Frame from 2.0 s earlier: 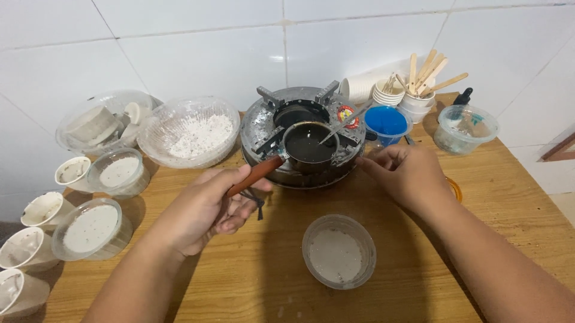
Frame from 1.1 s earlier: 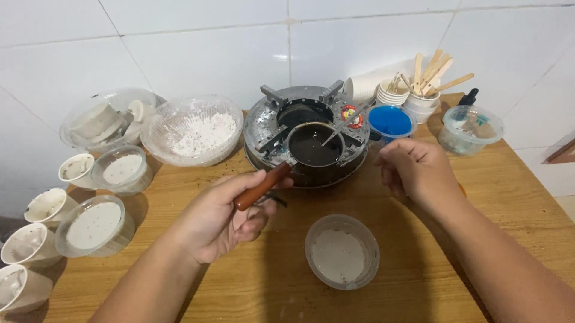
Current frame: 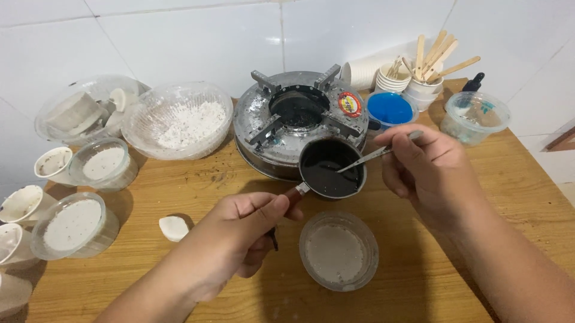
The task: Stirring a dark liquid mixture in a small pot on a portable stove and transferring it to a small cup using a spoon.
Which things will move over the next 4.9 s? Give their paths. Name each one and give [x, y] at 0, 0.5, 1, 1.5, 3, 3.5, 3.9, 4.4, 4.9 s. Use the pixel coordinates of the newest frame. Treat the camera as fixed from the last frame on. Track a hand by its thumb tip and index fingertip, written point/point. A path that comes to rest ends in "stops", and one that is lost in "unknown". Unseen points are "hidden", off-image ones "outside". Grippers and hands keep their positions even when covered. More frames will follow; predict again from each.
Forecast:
small metal pot with wooden handle: [327, 170] [326, 171] [324, 172] [323, 174] [320, 177] [319, 188] stops
metal spoon: [370, 156] [371, 144] [364, 160] [363, 150] [371, 149] [361, 150] [362, 173] [356, 174] [361, 175]
left hand: [284, 197]/[299, 220] [285, 200]/[299, 221] [283, 201]/[297, 223] [282, 202]/[298, 224] [272, 202]/[287, 224] [268, 215]/[281, 237] [267, 212]/[278, 234] [269, 217]/[277, 236] [271, 220]/[278, 238]
right hand: [396, 136]/[380, 144] [412, 131]/[393, 138] [401, 131]/[385, 145] [401, 130]/[382, 140] [415, 125]/[393, 139] [404, 134]/[381, 147] [391, 148]/[376, 164] [394, 140]/[378, 156] [400, 140]/[389, 156]

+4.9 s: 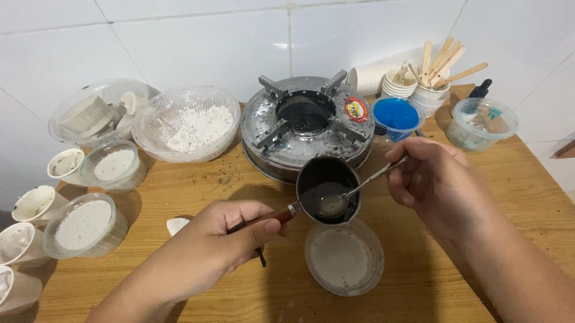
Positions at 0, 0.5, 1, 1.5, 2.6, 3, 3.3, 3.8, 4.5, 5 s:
small metal pot with wooden handle: [323, 192] [323, 193] [327, 201] [329, 201] [331, 205] stops
left hand: [279, 223]/[285, 241] [278, 225]/[272, 244] [279, 230]/[285, 245] [281, 232]/[276, 248] [281, 236]/[295, 238] [281, 236]/[290, 243] [281, 236]/[294, 238] [281, 236]/[289, 243] [282, 238]/[290, 242] [281, 240]/[296, 238]
right hand: [407, 146]/[396, 161] [410, 146]/[400, 163] [415, 143]/[395, 157] [412, 177]/[385, 180] [417, 167]/[391, 181] [418, 168]/[391, 180] [418, 168]/[391, 179] [417, 169]/[392, 179] [417, 171]/[392, 180] [422, 169]/[397, 178]

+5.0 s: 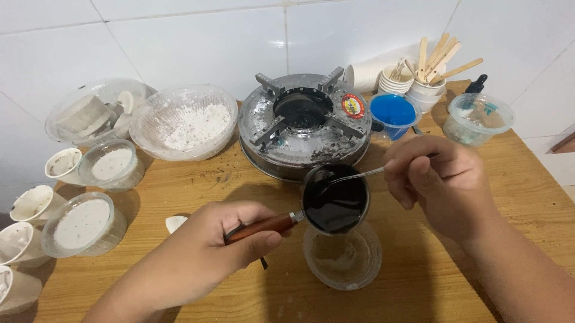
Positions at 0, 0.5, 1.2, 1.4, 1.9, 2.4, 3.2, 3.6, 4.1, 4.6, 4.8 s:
metal spoon: [370, 172] [371, 170] [375, 169] [375, 166] [377, 165] [379, 167] [387, 181] [386, 193] [386, 199] [372, 217] [367, 216]
left hand: [278, 235]/[293, 233] [278, 237]/[294, 230] [278, 237]/[293, 226] [278, 235]/[290, 230] [279, 234]/[292, 222] [278, 234]/[292, 222] [279, 236]/[291, 222] [278, 239]/[292, 220] [277, 242]/[291, 224] [275, 243]/[289, 226] [272, 241]/[286, 224]
right hand: [417, 163]/[393, 172] [426, 159]/[401, 166] [431, 163]/[407, 166] [433, 161]/[409, 165] [435, 160]/[413, 166] [440, 166]/[417, 168] [453, 191]/[411, 190] [448, 210]/[415, 204] [431, 232]/[405, 207] [406, 257]/[388, 223] [410, 245]/[387, 229]

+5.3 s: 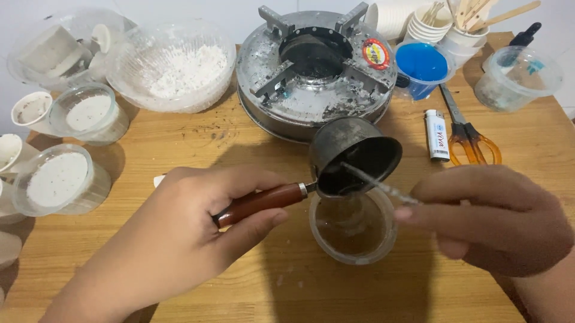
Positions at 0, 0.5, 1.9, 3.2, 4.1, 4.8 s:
small metal pot with wooden handle: [349, 160] [358, 163] [358, 160] [348, 161] [366, 162] [363, 166]
metal spoon: [381, 186] [425, 181] [436, 168] [394, 195] [441, 172] [436, 177]
left hand: [277, 215]/[294, 194] [280, 223]/[297, 197] [280, 222]/[295, 195] [289, 214]/[302, 195] [283, 224]/[298, 199] [282, 221]/[297, 202]
right hand: [450, 242]/[406, 211] [532, 216]/[460, 204] [489, 206]/[484, 208] [446, 262]/[419, 224] [535, 214]/[485, 205] [506, 203]/[469, 200]

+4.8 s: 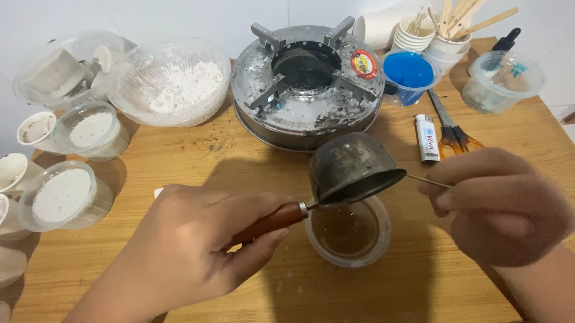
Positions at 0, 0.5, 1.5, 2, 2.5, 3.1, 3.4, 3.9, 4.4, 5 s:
metal spoon: [420, 179] [413, 199] [422, 190] [412, 184] [411, 186] [408, 189] [406, 190] [420, 171] [412, 188] [415, 183]
right hand: [483, 202]/[452, 200] [515, 226]/[478, 235] [498, 193]/[468, 211] [508, 215]/[446, 205] [525, 201]/[454, 203] [504, 209]/[442, 204] [491, 196]/[441, 202] [515, 193]/[454, 199] [516, 192]/[456, 203] [499, 209]/[433, 200]

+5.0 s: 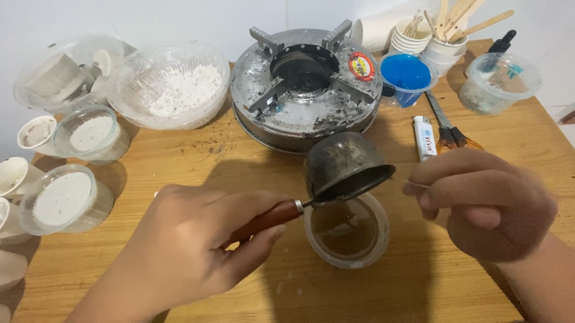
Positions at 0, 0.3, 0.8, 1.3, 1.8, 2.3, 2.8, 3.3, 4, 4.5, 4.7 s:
small metal pot with wooden handle: [341, 170] [343, 170] [340, 169] [343, 169] [344, 171] [336, 171] [334, 170] [319, 148] [315, 154] [328, 177] [330, 178]
metal spoon: [411, 183] [409, 175] [410, 189] [416, 185] [422, 172] [398, 159] [391, 186] [393, 184] [371, 196] [384, 186] [389, 162]
left hand: [271, 227]/[287, 207] [272, 228]/[287, 207] [269, 228]/[283, 205] [270, 225]/[285, 207] [271, 229]/[287, 207] [274, 220]/[287, 207] [276, 219]/[290, 207] [268, 201]/[279, 186] [267, 200]/[279, 193] [273, 207]/[285, 220] [273, 210]/[290, 216]
right hand: [493, 207]/[429, 200] [500, 208]/[440, 200] [513, 204]/[450, 210] [518, 185]/[468, 203] [438, 195]/[468, 201] [482, 218]/[433, 196] [453, 235]/[420, 213] [483, 135]/[445, 166] [400, 141]/[392, 171] [432, 124]/[420, 156] [451, 113]/[433, 143]

